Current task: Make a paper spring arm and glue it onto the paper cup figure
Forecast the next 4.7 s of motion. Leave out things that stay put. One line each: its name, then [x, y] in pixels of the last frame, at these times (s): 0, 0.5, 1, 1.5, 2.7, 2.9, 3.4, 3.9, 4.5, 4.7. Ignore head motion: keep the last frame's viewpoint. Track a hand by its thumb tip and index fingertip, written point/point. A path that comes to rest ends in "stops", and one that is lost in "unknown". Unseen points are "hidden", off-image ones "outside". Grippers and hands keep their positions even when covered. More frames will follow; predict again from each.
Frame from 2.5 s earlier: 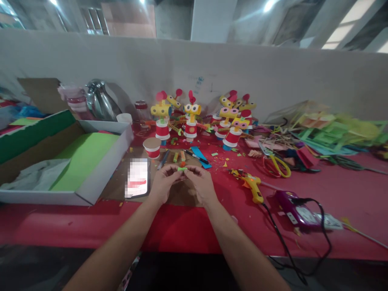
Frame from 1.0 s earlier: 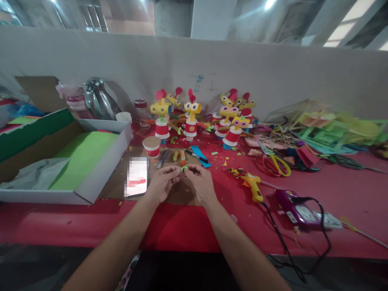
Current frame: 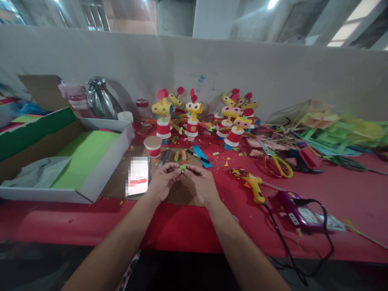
yellow hot glue gun: [253, 184] [253, 184] [253, 184] [253, 184] [245, 175] [243, 174] [234, 182] [219, 190] [207, 191] [207, 192]

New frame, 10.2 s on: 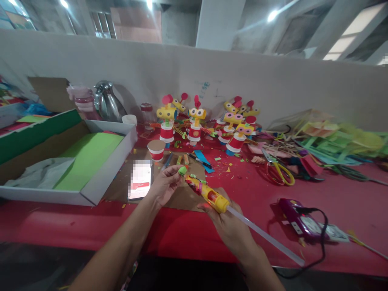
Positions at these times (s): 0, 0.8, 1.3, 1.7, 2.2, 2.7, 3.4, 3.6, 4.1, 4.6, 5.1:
small green folded paper spring: [182, 171] [181, 169] [183, 171] hidden hidden hidden hidden hidden hidden hidden [181, 181]
yellow hot glue gun: [209, 195] [217, 189] [244, 181] [247, 186] stops
left hand: [184, 171]/[183, 164] [182, 171]/[182, 164] [187, 172]/[185, 166] [187, 173]/[193, 169] [185, 178]/[191, 176] [182, 181]/[190, 181] [181, 184]/[184, 185] [180, 185]/[184, 183] [178, 185]/[184, 181] [178, 185]/[184, 180] [180, 180]/[187, 173]
right hand: [205, 198]/[202, 196] [213, 191]/[210, 195] [244, 177]/[252, 190] [209, 189]/[209, 193] [205, 193]/[204, 198] [204, 193]/[203, 197] [187, 190]/[182, 177] [187, 188]/[182, 177] [194, 186]/[182, 180] [196, 186]/[183, 177] [200, 182]/[191, 174]

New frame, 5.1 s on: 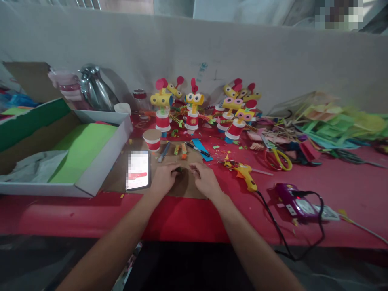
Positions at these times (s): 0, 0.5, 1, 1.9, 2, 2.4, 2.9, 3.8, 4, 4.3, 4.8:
small green folded paper spring: [178, 170] [180, 167] [185, 155] [189, 153] [189, 153] [190, 152] [190, 153] [191, 153] [192, 154] [190, 152] [190, 150]
left hand: [177, 169]/[184, 162] [179, 165]/[185, 162] [186, 155]/[187, 150] [188, 154]/[188, 147] [189, 153]/[188, 147] [191, 153]/[190, 146] [190, 153]/[188, 140] [190, 152]/[190, 144] [190, 152]/[191, 145] [190, 153]/[189, 144] [188, 151]/[187, 145]
right hand: [197, 171]/[189, 163] [196, 169]/[190, 165] [186, 160]/[185, 151] [190, 154]/[191, 148] [190, 154]/[191, 148] [193, 153]/[193, 149] [188, 155]/[189, 147] [192, 153]/[189, 149] [192, 153]/[188, 151] [191, 154]/[188, 145] [193, 153]/[193, 144]

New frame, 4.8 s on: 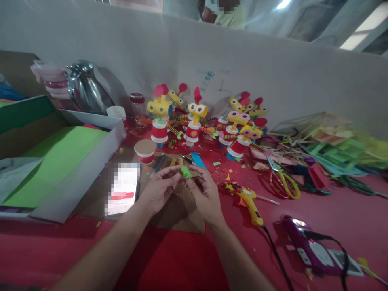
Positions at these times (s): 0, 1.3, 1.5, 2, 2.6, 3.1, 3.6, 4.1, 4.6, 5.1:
small green folded paper spring: [186, 173] [189, 175] [191, 174] [187, 174] [163, 159] [161, 156] [171, 163] [174, 172] stops
yellow hot glue gun: [248, 200] [248, 200] [248, 200] [248, 200] [250, 202] [257, 199] [259, 196] stops
left hand: [185, 174]/[184, 165] [190, 178]/[186, 170] [190, 178]/[189, 167] [187, 178]/[185, 167] [168, 158]/[166, 157] [165, 158]/[161, 152] [172, 165]/[171, 158] [174, 175]/[180, 166] [176, 179]/[179, 164] [175, 178]/[177, 172]
right hand: [190, 177]/[191, 165] [190, 178]/[193, 171] [190, 177]/[192, 170] [189, 178]/[190, 169] [239, 198]/[239, 195] [257, 205]/[259, 203] [231, 186]/[231, 184] [186, 177]/[184, 171] [188, 180]/[187, 169] [194, 178]/[190, 178]

